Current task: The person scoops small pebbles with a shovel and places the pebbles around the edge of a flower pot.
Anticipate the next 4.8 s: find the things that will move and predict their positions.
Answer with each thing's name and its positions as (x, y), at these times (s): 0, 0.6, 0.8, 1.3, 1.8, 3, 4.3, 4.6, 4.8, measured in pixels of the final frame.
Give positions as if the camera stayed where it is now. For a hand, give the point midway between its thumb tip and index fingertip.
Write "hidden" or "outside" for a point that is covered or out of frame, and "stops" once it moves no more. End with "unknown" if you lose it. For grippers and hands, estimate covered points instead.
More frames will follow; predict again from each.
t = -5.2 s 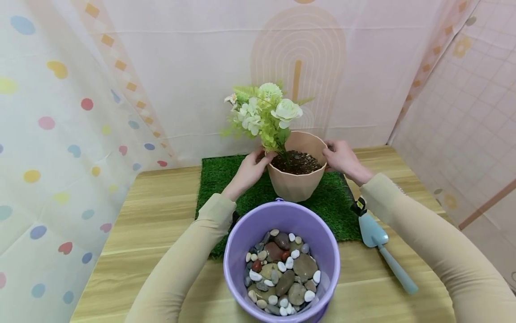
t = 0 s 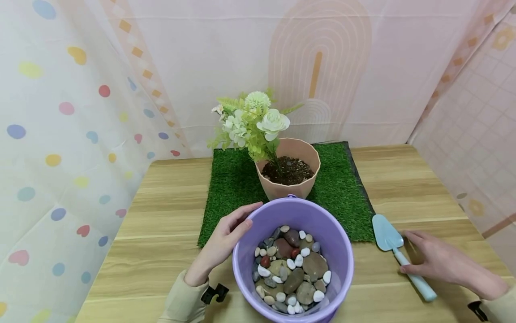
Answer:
light blue shovel: (398, 253) (400, 253) (401, 247) (409, 231) (387, 211) (331, 224) hidden (305, 250) (308, 245)
right hand: (386, 249) (393, 263) (394, 256) (398, 234) (379, 213) (323, 227) unknown

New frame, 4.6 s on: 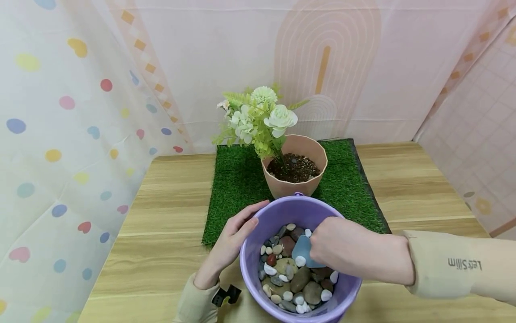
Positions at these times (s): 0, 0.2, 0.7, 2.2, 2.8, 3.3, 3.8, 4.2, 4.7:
light blue shovel: (312, 249) (316, 244) (318, 244) (306, 251) (311, 247) (316, 243) (326, 229) (331, 214) (332, 178)
tan stone with a small white pebble: (286, 267) (286, 267) (286, 266) (279, 256) (279, 251) (282, 243) (290, 227) (295, 210) (301, 171)
right hand: (316, 249) (316, 243) (312, 247) (298, 256) (299, 252) (304, 242) (317, 230) (323, 214) (324, 181)

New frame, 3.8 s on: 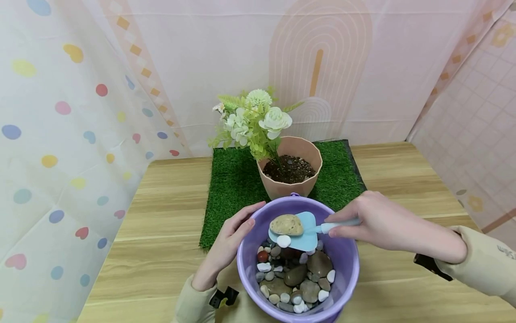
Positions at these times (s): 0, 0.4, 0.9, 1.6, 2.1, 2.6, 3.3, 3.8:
light blue shovel: (321, 229) (326, 213) (326, 178) (313, 166) (304, 166) (294, 170) (301, 165) (324, 161)
tan stone with a small white pebble: (286, 227) (291, 210) (296, 171) (287, 162) (279, 165) (274, 170) (276, 175) (276, 175)
right hand: (313, 229) (318, 214) (319, 181) (302, 168) (291, 170) (286, 175) (297, 165) (312, 166)

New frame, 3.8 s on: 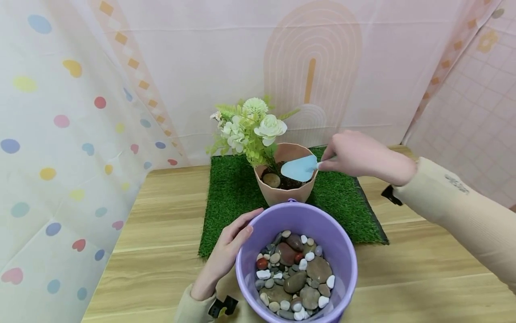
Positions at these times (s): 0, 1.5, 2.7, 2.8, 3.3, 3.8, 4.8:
light blue shovel: (318, 166) (308, 241) (290, 254) (290, 254) (294, 253) (298, 252) (298, 260)
right hand: (306, 170) (305, 243) (293, 259) (293, 260) (297, 259) (297, 255) (292, 265)

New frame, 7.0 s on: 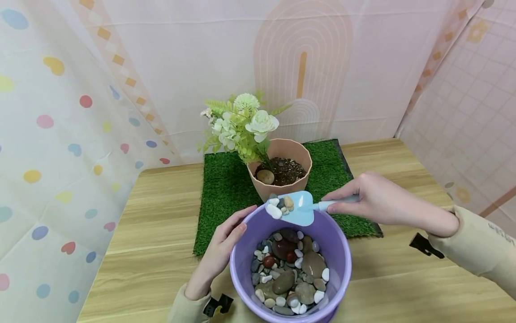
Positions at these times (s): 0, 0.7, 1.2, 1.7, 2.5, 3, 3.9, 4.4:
light blue shovel: (318, 206) (315, 165) (308, 157) (303, 156) (311, 147) (319, 163) (306, 235) (295, 246)
scoop of small mixed pebbles: (279, 206) (285, 160) (281, 156) (279, 158) (277, 168) stops
right hand: (311, 206) (307, 166) (296, 159) (289, 158) (304, 153) (310, 165) (300, 239) (293, 245)

